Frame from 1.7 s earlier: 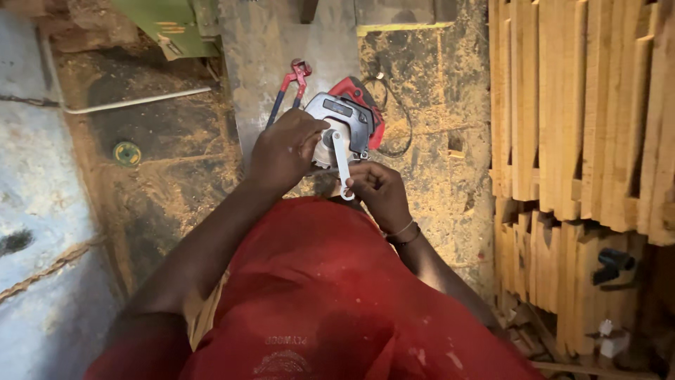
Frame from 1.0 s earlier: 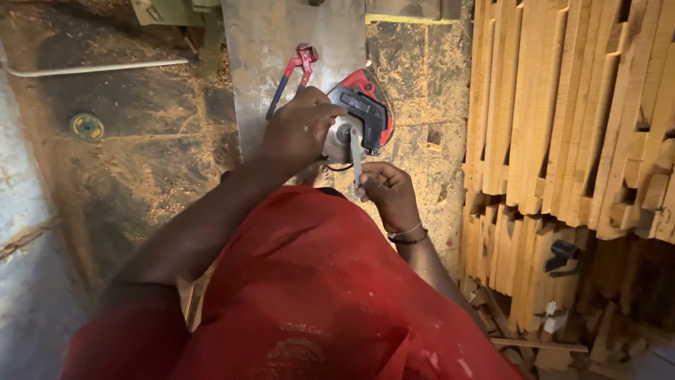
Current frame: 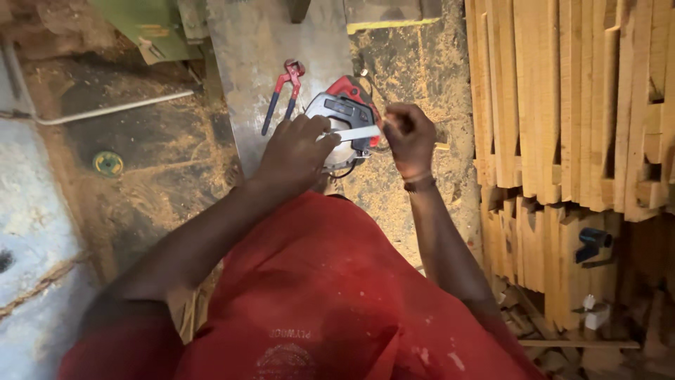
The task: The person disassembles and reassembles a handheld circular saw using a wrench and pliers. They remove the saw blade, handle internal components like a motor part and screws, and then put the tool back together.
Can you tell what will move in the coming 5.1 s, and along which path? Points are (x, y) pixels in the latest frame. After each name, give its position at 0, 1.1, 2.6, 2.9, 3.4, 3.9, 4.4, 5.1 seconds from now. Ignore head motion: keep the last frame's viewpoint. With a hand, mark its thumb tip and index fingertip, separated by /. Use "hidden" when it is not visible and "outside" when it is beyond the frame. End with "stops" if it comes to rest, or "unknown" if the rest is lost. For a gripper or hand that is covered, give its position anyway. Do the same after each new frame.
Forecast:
silver flat wrench: (359, 133) (339, 165) (358, 116) (337, 105) (332, 105) (358, 153) (310, 124) (352, 113)
red pincer pliers with blue grips: (286, 90) (286, 90) (286, 90) (286, 90) (286, 90) (286, 90) (291, 86) (232, 111)
left hand: (322, 162)/(336, 140) (267, 172)/(275, 166) (245, 145)/(250, 138) (257, 139)/(264, 133) (256, 119)/(262, 114) (250, 113)/(255, 109) (292, 114)/(281, 86) (236, 123)/(232, 111)
right hand: (382, 121)/(388, 110) (339, 204)/(342, 193) (342, 149)/(354, 129) (319, 133)/(332, 111) (315, 133)/(334, 97) (345, 179)/(352, 161) (301, 157)/(309, 121) (345, 136)/(359, 111)

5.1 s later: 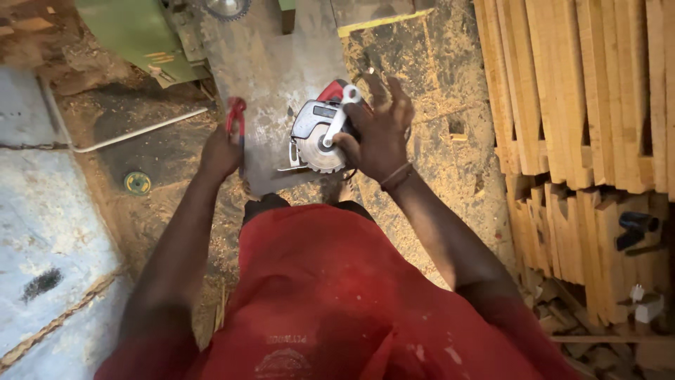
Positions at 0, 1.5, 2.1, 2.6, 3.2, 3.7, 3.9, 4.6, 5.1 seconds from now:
silver flat wrench: (340, 117) (354, 136) (353, 134) (352, 132) (309, 168) (350, 153) (349, 151) (357, 143) (353, 137)
red pincer pliers with blue grips: (235, 125) (284, 235) (262, 219) (277, 216) (278, 212) (285, 205) (289, 204) (319, 201) (325, 199)
left hand: (238, 136)/(234, 125) (285, 248)/(291, 234) (268, 237)/(269, 227) (277, 232)/(280, 215) (284, 221)/(288, 206) (290, 219)/(296, 201) (294, 217)/(299, 200) (319, 210)/(308, 202) (317, 207)/(309, 196)
right hand: (336, 141)/(347, 114) (377, 136)/(378, 120) (286, 171)/(273, 158) (371, 148)/(379, 133) (301, 202)/(298, 180) (361, 175)/(360, 166) (365, 168)/(359, 163) (379, 146)/(374, 118) (369, 111)/(343, 99)

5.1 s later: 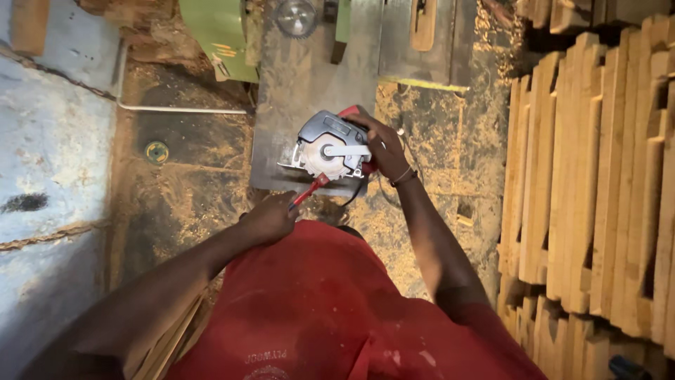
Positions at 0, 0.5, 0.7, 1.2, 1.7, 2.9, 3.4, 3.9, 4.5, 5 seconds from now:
silver flat wrench: (352, 151) (354, 135) (356, 141) (355, 142) (352, 140) (353, 145) (362, 147) (359, 146) stops
red pincer pliers with blue grips: (306, 194) (308, 188) (310, 188) (303, 183) (302, 182) (295, 171) (298, 173) (294, 167) (293, 159) (297, 160)
red and grey circular saw: (334, 144) (336, 139) (336, 140) (336, 136) (334, 138) (331, 136) (338, 140) (339, 131) stops
left hand: (299, 209)/(296, 199) (298, 205)/(297, 195) (298, 203)/(295, 198) (288, 201)/(289, 193) (280, 202)/(287, 190) (280, 192)/(282, 175) (275, 184)/(293, 169) (273, 175)/(287, 171) (277, 157)/(289, 161) (278, 158)/(299, 156)
right hand: (373, 131)/(355, 117) (373, 102)/(354, 112) (397, 111)/(371, 103) (387, 104)/(342, 106) (378, 84)/(349, 111) (335, 132)/(316, 103) (395, 90)/(371, 92) (390, 93)/(345, 91) (382, 84)/(339, 97) (378, 82)/(335, 94)

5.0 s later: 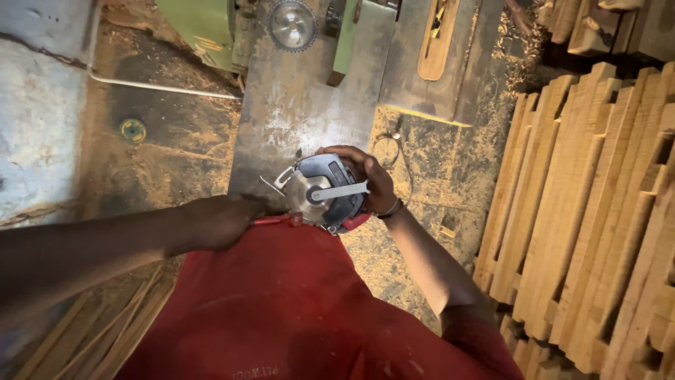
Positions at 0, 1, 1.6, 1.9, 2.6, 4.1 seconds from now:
silver flat wrench: (343, 191) (280, 120) (280, 120) (280, 120) hidden (329, 211)
red pincer pliers with blue grips: (273, 220) (278, 208) (256, 221) (239, 226) (208, 196) (275, 203)
left hand: (251, 220)/(276, 212) (253, 208)/(272, 202) (237, 229)/(248, 221) (219, 236)/(236, 223) (191, 210)/(206, 195) (263, 221)/(261, 210)
right hand: (372, 157)/(323, 153) (350, 142)/(344, 149) (306, 139)/(311, 126) (252, 107)/(259, 96) (252, 106)/(247, 93) (331, 231)/(333, 237)

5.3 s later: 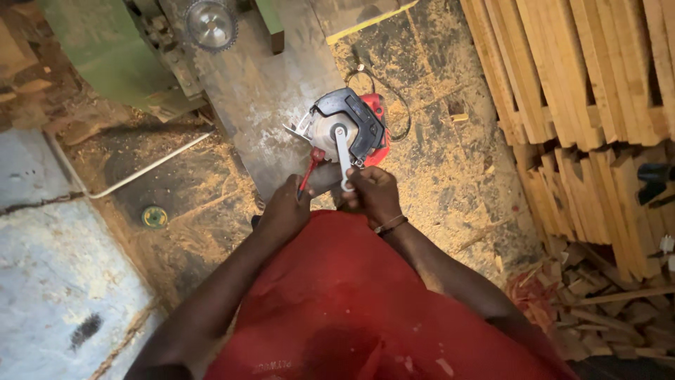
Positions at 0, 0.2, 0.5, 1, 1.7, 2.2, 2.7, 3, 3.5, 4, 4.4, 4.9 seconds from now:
silver flat wrench: (344, 158) (350, 155) (353, 155) (365, 131) (367, 117) (363, 96) (361, 93) (380, 79) (366, 139) (353, 147) (344, 149) (341, 151)
red pincer pliers with blue grips: (308, 174) (306, 173) (305, 176) (319, 179) (328, 172) (340, 184) (324, 176) (314, 178) (304, 166) (306, 169) (308, 172) (310, 176)
red and grey circular saw: (346, 126) (346, 126) (346, 126) (346, 126) (348, 120) (361, 130) (343, 122) stops
left hand: (311, 190)/(302, 189) (309, 191)/(301, 186) (308, 189)/(300, 187) (319, 194)/(309, 187) (329, 193)/(322, 190) (334, 206)/(330, 195) (320, 197)/(318, 186) (317, 194)/(314, 185) (304, 187)/(299, 181) (307, 188)/(298, 181) stops
right hand: (352, 171)/(358, 182) (361, 168)/(370, 177) (368, 161)/(379, 168) (376, 125)/(385, 125) (399, 88)/(362, 84) (378, 51)/(368, 81) (345, 71)/(345, 79) (379, 44)/(372, 49) (378, 138)/(380, 139) (366, 152)/(373, 159) (352, 157)/(358, 171) (345, 159)/(348, 172)

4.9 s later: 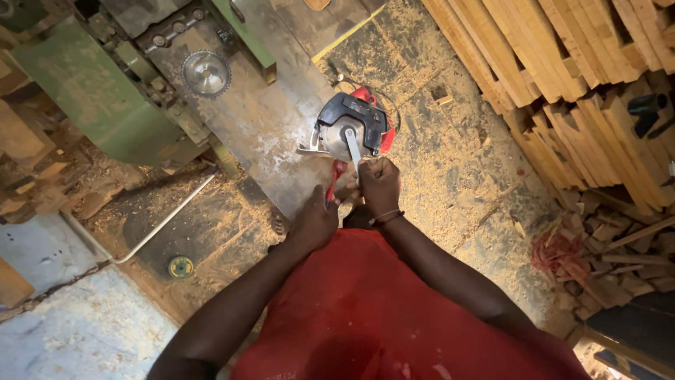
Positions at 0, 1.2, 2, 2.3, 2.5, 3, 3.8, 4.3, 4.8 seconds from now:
silver flat wrench: (355, 155) (381, 142) (382, 127) (379, 124) (383, 127) (382, 123) (383, 123) (381, 126) (377, 129)
red pincer pliers with blue grips: (332, 185) (355, 184) (366, 171) (363, 168) (365, 171) (366, 169) (364, 167) (368, 172) (359, 179)
left hand: (336, 200)/(324, 193) (356, 199)/(346, 186) (367, 189)/(359, 181) (366, 186)/(358, 181) (366, 185)/(358, 180) (365, 188)/(361, 180) (359, 188)/(355, 177) (368, 188)/(367, 170) (362, 195)/(361, 168)
right hand: (362, 161)/(367, 173) (376, 152)/(382, 116) (394, 142)/(355, 96) (391, 141)/(354, 93) (397, 142)/(356, 92) (405, 130)/(346, 93) (401, 136)/(349, 92) (395, 121)/(397, 122) (392, 124)/(390, 130)

